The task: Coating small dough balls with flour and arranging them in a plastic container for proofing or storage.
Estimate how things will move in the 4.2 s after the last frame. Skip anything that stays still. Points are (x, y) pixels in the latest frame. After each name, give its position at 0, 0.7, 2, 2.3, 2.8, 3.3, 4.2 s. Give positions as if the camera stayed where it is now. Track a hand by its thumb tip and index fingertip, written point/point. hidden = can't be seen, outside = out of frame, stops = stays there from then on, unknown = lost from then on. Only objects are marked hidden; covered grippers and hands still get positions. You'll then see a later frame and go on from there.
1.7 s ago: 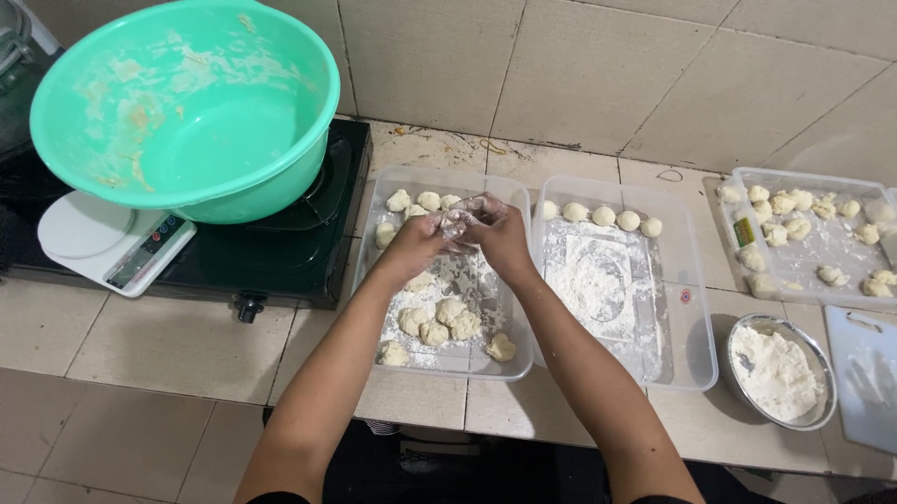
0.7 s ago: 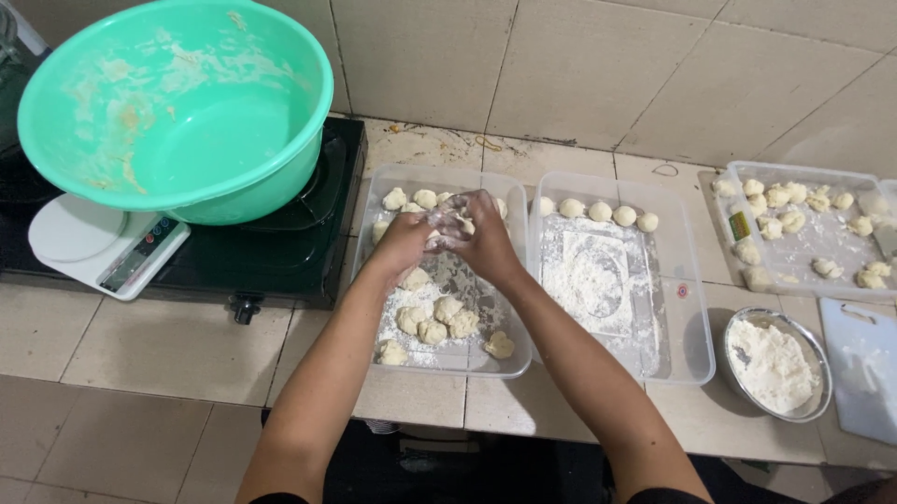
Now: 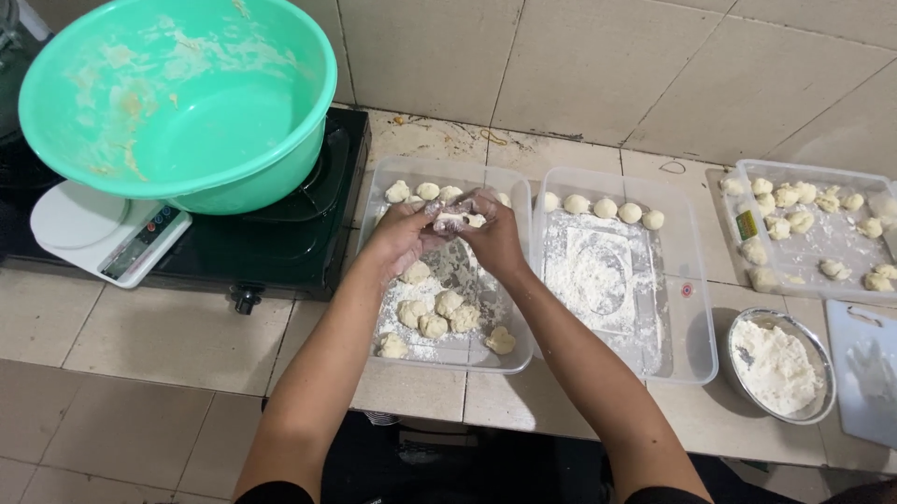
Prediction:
small dough ball: (450, 221) (448, 221) (436, 225) (443, 250) (431, 227) (417, 217) hidden
left hand: (442, 202)/(447, 206) (451, 219)/(455, 213) (437, 205)/(448, 217) (459, 224)/(463, 250) (443, 204)/(456, 217) (411, 184)/(429, 181) (388, 181)/(420, 182)
right hand: (441, 220)/(451, 209) (441, 237)/(446, 213) (441, 222)/(447, 212) (443, 245)/(451, 216) (458, 198)/(460, 196) (430, 235)/(421, 214) (432, 237)/(424, 216)

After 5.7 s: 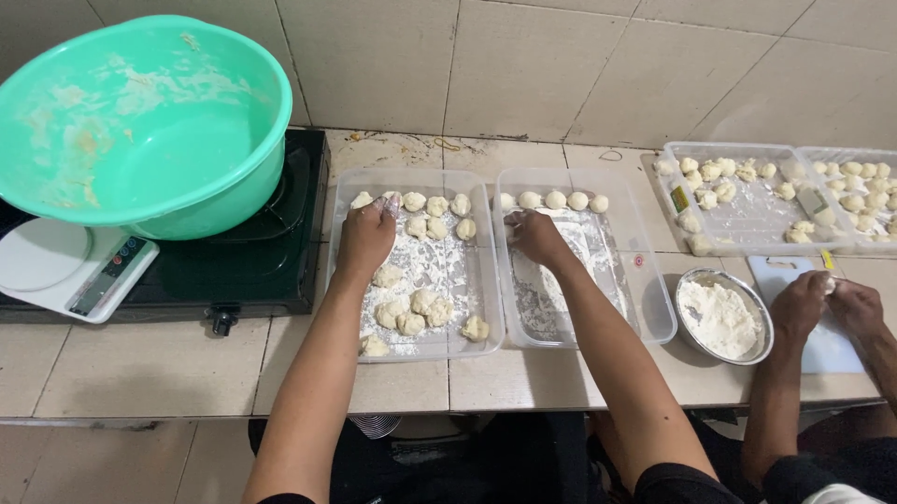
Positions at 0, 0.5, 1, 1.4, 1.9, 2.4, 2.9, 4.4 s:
small dough ball: (437, 227) (437, 227) (422, 247) (410, 262) (421, 213) (404, 212) stops
left hand: (386, 212)/(391, 220) (390, 216)/(390, 223) (387, 225)/(387, 227) (390, 222)/(388, 225) (407, 201)/(411, 220) (405, 203)/(407, 203) (402, 199)/(404, 210) (389, 198)/(393, 201)
right hand: (512, 245)/(506, 223) (486, 210)/(485, 199) (442, 237)/(441, 227) (416, 279)/(415, 279) (429, 211)/(421, 195) (420, 201)/(417, 197) (420, 210)/(422, 197) (416, 206)/(413, 202)

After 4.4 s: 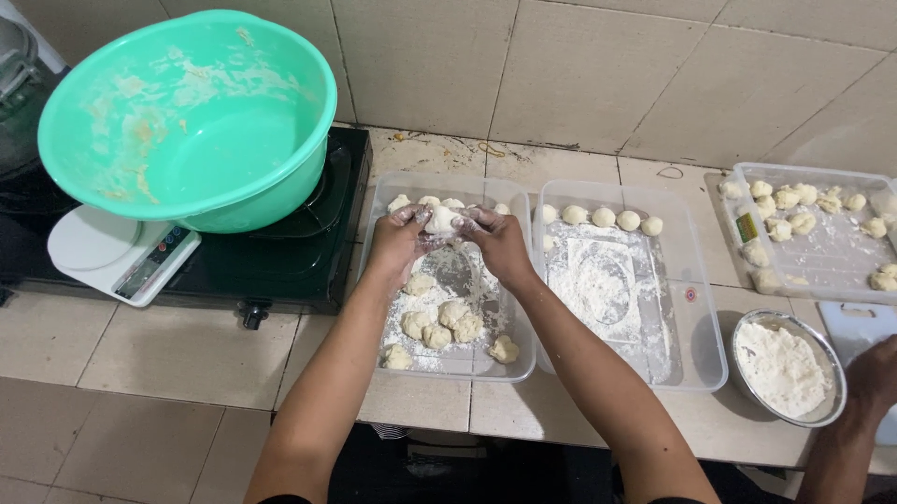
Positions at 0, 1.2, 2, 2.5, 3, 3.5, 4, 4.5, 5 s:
small dough ball: (442, 221) (440, 245) (446, 278) (424, 240) (433, 229) (448, 246) (432, 233) stops
left hand: (427, 209)/(430, 212) (451, 226)/(457, 228) (465, 249)/(457, 270) (424, 210)/(433, 228) (429, 210)/(441, 220) (439, 220)/(456, 236) (438, 213)/(444, 219) (417, 205)/(432, 219) (426, 213)/(437, 212)
right hand: (454, 220)/(451, 215) (466, 213)/(465, 209) (448, 268)/(449, 232) (446, 246)/(453, 216) (446, 241)/(453, 213) (450, 240)/(453, 227) (456, 216)/(455, 208) (446, 237)/(445, 214) (437, 247)/(440, 219)

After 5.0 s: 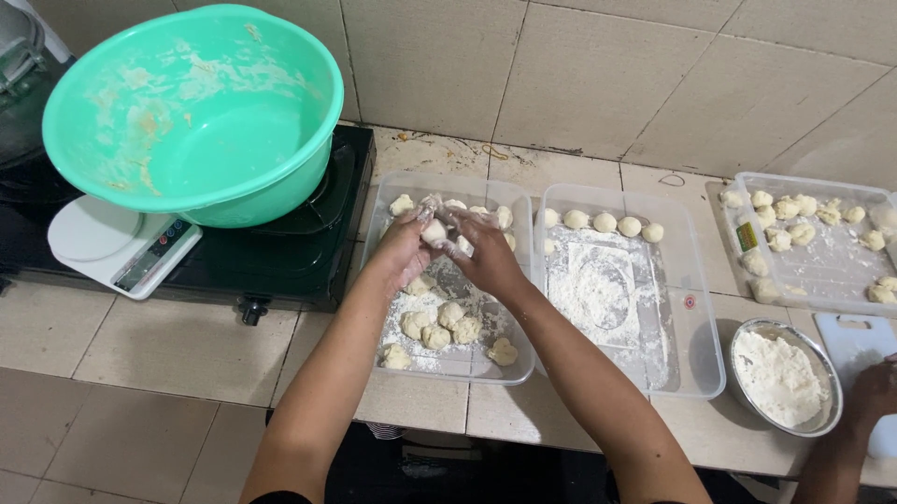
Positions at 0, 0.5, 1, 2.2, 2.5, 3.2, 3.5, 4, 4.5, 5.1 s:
small dough ball: (433, 232) (448, 227) (435, 217) (434, 217) (434, 222) (440, 228) (493, 206) (575, 251) stops
left hand: (428, 211)/(439, 211) (438, 212)/(455, 221) (423, 205)/(435, 209) (428, 204)/(436, 205) (428, 208)/(436, 207) (435, 214)/(442, 215) (420, 201)/(430, 209) (426, 224)/(428, 228) (428, 230)/(427, 239) (431, 231)/(430, 240)
right hand: (439, 246)/(442, 219) (451, 232)/(449, 220) (446, 233)/(453, 196) (438, 239)/(438, 209) (439, 238)/(442, 212) (442, 248)/(441, 221) (479, 221)/(488, 185) (570, 261)/(576, 239) (575, 255)/(578, 250) (589, 319)/(592, 319)

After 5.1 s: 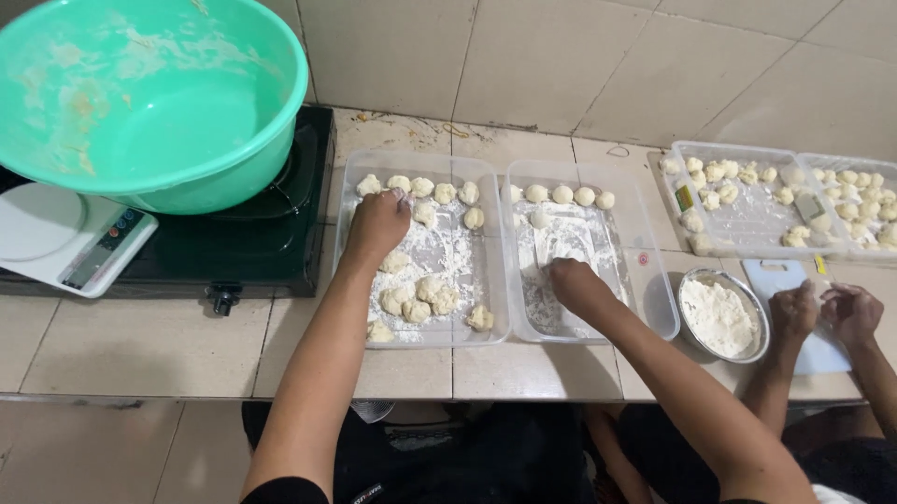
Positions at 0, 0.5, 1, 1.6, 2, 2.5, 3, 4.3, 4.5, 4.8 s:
small dough ball: (425, 213) (425, 213) (425, 213) (425, 213) (424, 216) hidden hidden (427, 190) (426, 193) (430, 199)
left hand: (406, 207)/(404, 216) (394, 208)/(395, 218) (390, 229)/(389, 227) (389, 234)/(391, 228) (390, 230)/(394, 220) (394, 226)/(392, 226) (398, 225)/(395, 228) (414, 193)/(416, 194) (408, 200)/(407, 195) (419, 199)/(413, 194)
right hand: (558, 282)/(559, 282) (518, 222)/(512, 211) (407, 219)/(402, 208) (453, 189)/(459, 182) (429, 227)/(422, 218) (445, 241)/(446, 230) (461, 266)/(461, 270) (432, 194)/(431, 187) stops

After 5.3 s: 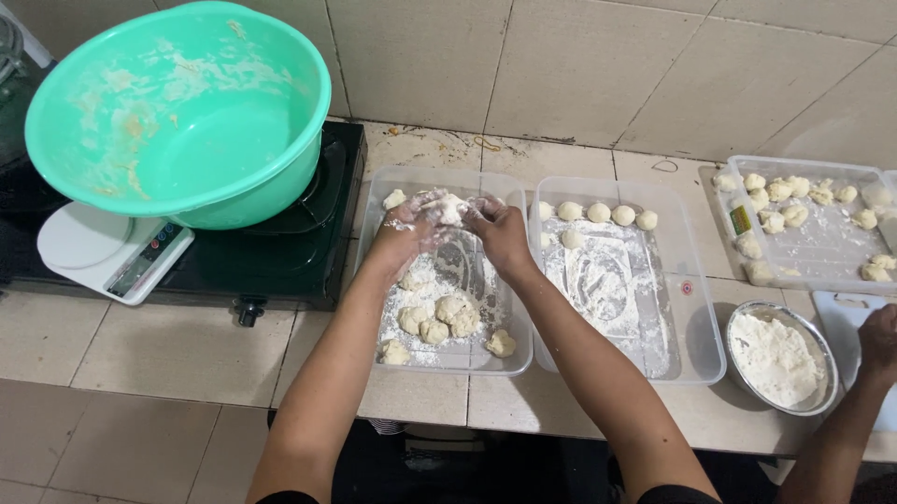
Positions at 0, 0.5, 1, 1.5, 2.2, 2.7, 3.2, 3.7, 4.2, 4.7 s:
small dough ball: (450, 210) (440, 221) (439, 220) (442, 223) (444, 220) (445, 230) (454, 258) (433, 225) (437, 224) (444, 254)
left hand: (437, 214)/(438, 201) (439, 222)/(438, 212) (433, 219)/(432, 211) (448, 231)/(452, 223) (429, 206)/(452, 208) (433, 223)/(441, 219) (455, 243)/(458, 237) (424, 213)/(426, 217) (414, 222)/(421, 231) (432, 243)/(429, 243)
right hand: (462, 212)/(459, 211) (443, 238)/(452, 222) (443, 239)/(453, 198) (446, 228)/(449, 208) (461, 217)/(458, 208) (449, 226)/(454, 215) (450, 245)/(453, 232) (446, 231)/(450, 223) (447, 228)/(445, 224) (451, 250)/(460, 221)

